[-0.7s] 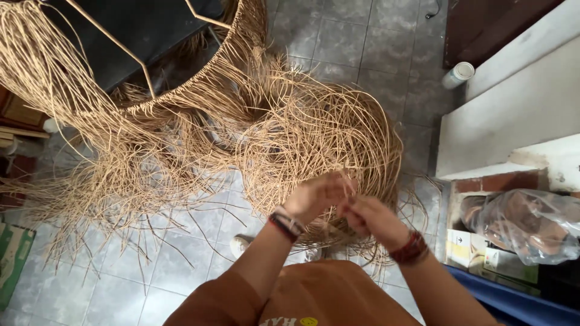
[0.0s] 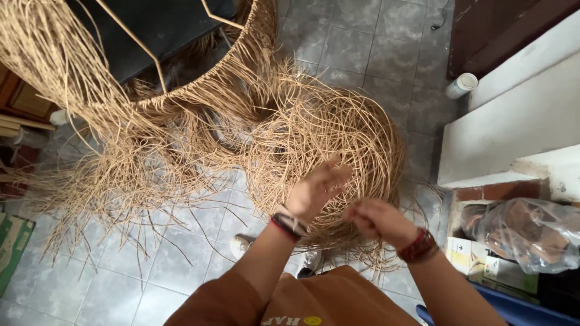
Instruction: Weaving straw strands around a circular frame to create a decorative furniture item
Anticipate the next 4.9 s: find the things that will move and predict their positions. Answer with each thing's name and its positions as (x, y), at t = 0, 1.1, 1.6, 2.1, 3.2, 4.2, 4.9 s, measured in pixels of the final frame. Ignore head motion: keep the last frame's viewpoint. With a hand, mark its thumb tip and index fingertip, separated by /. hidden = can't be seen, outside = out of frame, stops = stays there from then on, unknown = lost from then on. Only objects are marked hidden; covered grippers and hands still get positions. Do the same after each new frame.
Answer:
small bunch of straw strands: (350, 196) (310, 174) (297, 169) (307, 175) (318, 173) (310, 199) (304, 207)
left hand: (338, 172)/(350, 173) (311, 186)/(327, 198) (298, 175)/(318, 186) (305, 167)/(325, 168) (332, 223)/(338, 219) (246, 172)/(267, 176) (240, 236)/(235, 220)
right hand: (355, 203)/(346, 213) (333, 193)/(318, 194) (332, 215)/(321, 213) (330, 235)/(323, 232) (314, 181)/(304, 189) (351, 214)/(348, 226) (383, 209)/(385, 214)

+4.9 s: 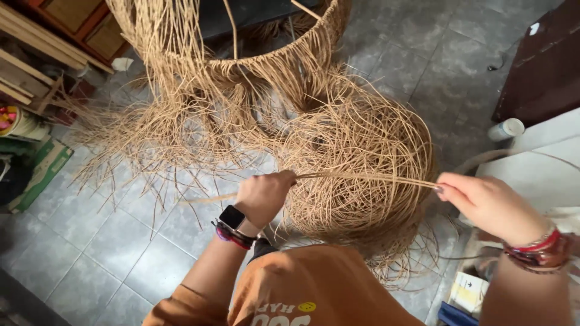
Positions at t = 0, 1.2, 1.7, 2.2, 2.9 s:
small bunch of straw strands: (362, 177) (211, 122) (187, 79) (186, 15) outside
left hand: (295, 189)/(293, 175) (205, 137)/(202, 126) (185, 87)/(179, 64) (139, 49)/(152, 48) (183, 30)/(181, 32)
right hand: (439, 194)/(438, 200) (216, 123)/(212, 119) (196, 80)/(204, 86) outside/(235, 2) outside

